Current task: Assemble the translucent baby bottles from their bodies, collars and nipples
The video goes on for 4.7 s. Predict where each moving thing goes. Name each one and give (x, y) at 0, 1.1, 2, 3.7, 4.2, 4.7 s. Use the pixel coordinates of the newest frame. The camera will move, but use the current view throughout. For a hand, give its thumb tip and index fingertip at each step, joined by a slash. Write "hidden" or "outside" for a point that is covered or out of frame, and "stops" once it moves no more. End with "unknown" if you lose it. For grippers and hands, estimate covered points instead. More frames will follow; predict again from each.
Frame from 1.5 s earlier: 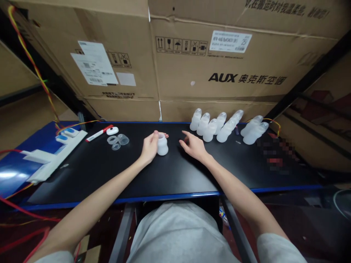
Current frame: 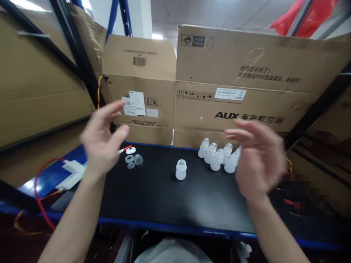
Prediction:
translucent baby bottle body: (181, 170) (186, 169) (190, 166) (191, 159) stops
translucent screw collar ring: (129, 159) (129, 159) (129, 159) (161, 164) (159, 171) (164, 165)
clear silicone nipple: (131, 166) hidden (159, 172) (159, 171) (159, 173) (164, 166)
clear dome bottle cap: (138, 159) (157, 163) (179, 167) stops
left hand: (124, 128)/(114, 106) (161, 165)/(156, 164) (162, 172)/(165, 159) (162, 170)/(163, 163) (160, 172)/(161, 165) (165, 162)/(163, 161)
right hand: (235, 152)/(240, 127) (182, 177)/(182, 163) (186, 172)/(189, 157) (189, 166)/(193, 156) unknown

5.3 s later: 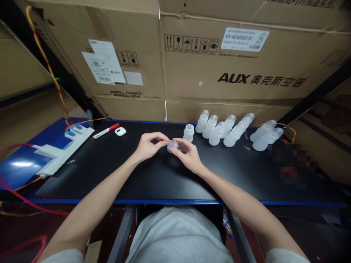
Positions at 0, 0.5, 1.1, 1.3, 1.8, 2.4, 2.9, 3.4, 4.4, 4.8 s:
translucent screw collar ring: (173, 146) (172, 148) (177, 144) (177, 146) (177, 145) (175, 147) (176, 145) (178, 144) (175, 142) (184, 135)
clear silicone nipple: (172, 147) (172, 148) (175, 144) hidden hidden hidden (174, 144) (174, 144) (171, 141) (180, 131)
left hand: (170, 141)/(168, 143) (170, 142)/(168, 145) (175, 146)/(175, 140) (174, 145)/(177, 143) (171, 143)/(176, 144) (168, 145)/(175, 147) (171, 143)/(174, 144) (174, 147)/(177, 140) (172, 145)/(167, 129) (174, 147)/(171, 132)
right hand: (170, 149)/(171, 140) (171, 150)/(171, 143) (174, 148)/(176, 142) (173, 148)/(175, 142) (173, 148)/(175, 142) (171, 149)/(173, 144) (174, 147)/(174, 141) (175, 149)/(175, 140) (176, 150)/(176, 136) (183, 141)/(184, 130)

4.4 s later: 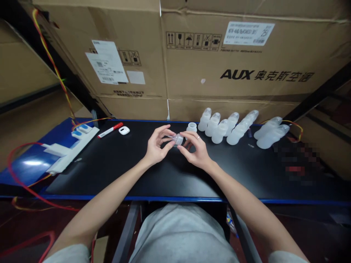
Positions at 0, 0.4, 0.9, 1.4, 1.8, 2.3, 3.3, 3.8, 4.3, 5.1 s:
translucent baby bottle body: (191, 130) (191, 130) (190, 133) (180, 143) (180, 145) (178, 142) (182, 147) (182, 146) (180, 147) (168, 155)
translucent screw collar ring: (178, 140) (186, 132) (192, 125) (180, 135) (180, 137) (174, 174) (188, 133) (183, 135) (182, 137) (179, 145)
clear silicone nipple: (174, 139) (183, 129) (192, 120) (180, 130) (180, 132) (172, 174) (189, 130) (184, 132) (183, 134) (184, 142)
clear dome bottle cap: (175, 140) (175, 140) (173, 139) (168, 136) stops
left hand: (175, 143)/(169, 127) (177, 145)/(173, 130) (173, 140)/(175, 137) (179, 144)/(177, 133) (180, 146)/(178, 138) (180, 145)/(178, 135) (182, 150)/(183, 139) (183, 150)/(182, 139) (182, 149)/(184, 140) (177, 147)/(179, 150)
right hand: (179, 147)/(179, 134) (185, 139)/(186, 128) (189, 128)/(193, 121) (180, 139)/(180, 130) (175, 142)/(182, 137) (181, 146)/(180, 137) (184, 140)/(187, 127) (186, 140)/(184, 129) (185, 143)/(186, 123) (184, 147)/(181, 138)

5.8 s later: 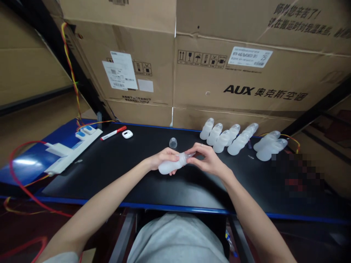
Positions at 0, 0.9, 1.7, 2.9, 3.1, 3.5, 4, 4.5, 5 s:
translucent baby bottle body: (171, 164) (170, 162) (175, 166) (181, 155) (189, 150) (184, 151) stops
translucent screw collar ring: (183, 159) (184, 157) (188, 163) (188, 147) (191, 141) (185, 143) (182, 142) stops
clear silicone nipple: (189, 156) (188, 155) hidden (193, 141) (193, 135) (186, 138) (183, 137) hidden hidden
clear dome bottle cap: (173, 142) (173, 142) (173, 142) (173, 142) (173, 142) (174, 143) (190, 132) (188, 140) (189, 141)
left hand: (180, 159)/(183, 165) (181, 160)/(184, 160) (183, 169)/(185, 163) (177, 152)/(180, 137) (174, 145)/(173, 133) (175, 145)/(174, 140) (185, 136)/(182, 128) (183, 144)/(181, 137) (185, 146)/(184, 140)
right hand: (186, 161)/(186, 157) (188, 158)/(188, 158) (188, 155)/(198, 165) (186, 151)/(187, 146) (189, 145)/(191, 140) (182, 151)/(184, 143) (179, 155)/(181, 148) stops

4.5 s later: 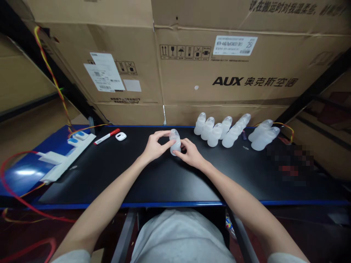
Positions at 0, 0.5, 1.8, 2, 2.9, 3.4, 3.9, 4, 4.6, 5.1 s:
translucent baby bottle body: (175, 148) (176, 148) (180, 150) (183, 152) (180, 160) (178, 148) (175, 144) (175, 144) (179, 148) (189, 139)
translucent screw collar ring: (175, 140) (176, 141) (180, 142) (180, 141) hidden hidden hidden hidden hidden (184, 135)
clear dome bottle cap: (174, 136) (176, 137) (180, 138) (177, 136) (166, 149) (165, 143) (168, 143) (167, 143) (169, 145) (138, 134)
left hand: (175, 141)/(173, 134) (177, 143)/(176, 136) (180, 145)/(178, 141) (181, 144)/(180, 145) (179, 149)/(180, 149) (177, 139)/(177, 141) (170, 133)/(167, 143) (170, 135)/(165, 144) (176, 143)/(175, 143) (147, 137)/(139, 134)
right hand: (173, 152)/(174, 144) (174, 152)/(174, 144) (178, 149)/(176, 143) (182, 140)/(178, 144) (168, 162)/(172, 159) (167, 159)/(174, 142) (177, 143)/(175, 138) (180, 143)/(175, 138) (175, 152)/(176, 144) (179, 142)/(185, 135)

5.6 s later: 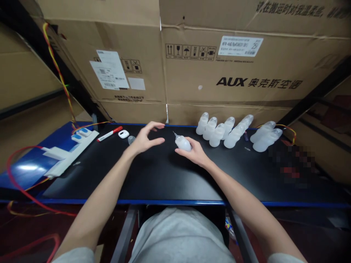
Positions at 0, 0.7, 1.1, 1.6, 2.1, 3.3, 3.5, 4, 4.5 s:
translucent baby bottle body: (184, 145) (176, 163) (178, 150) (179, 151) (183, 143) (192, 133) stops
translucent screw collar ring: (179, 140) (169, 150) (170, 143) (172, 145) (171, 134) (180, 148) (179, 147) (178, 145) (177, 143)
clear silicone nipple: (175, 135) (164, 141) (164, 138) (165, 136) (167, 134) hidden hidden hidden (181, 143)
left hand: (164, 140)/(164, 127) (178, 155)/(183, 153) (180, 142)/(180, 137) (178, 147)/(178, 132) (175, 138)/(172, 130) (181, 155)/(182, 146) (181, 155)/(182, 147) (182, 153)/(183, 145) (180, 147)/(179, 139)
right hand: (175, 151)/(178, 143) (170, 174)/(169, 171) (173, 155)/(174, 151) (175, 157)/(174, 151) (177, 150)/(181, 146) (178, 150)/(178, 148) (178, 149)/(177, 149) (180, 146)/(177, 148) (184, 140)/(181, 142)

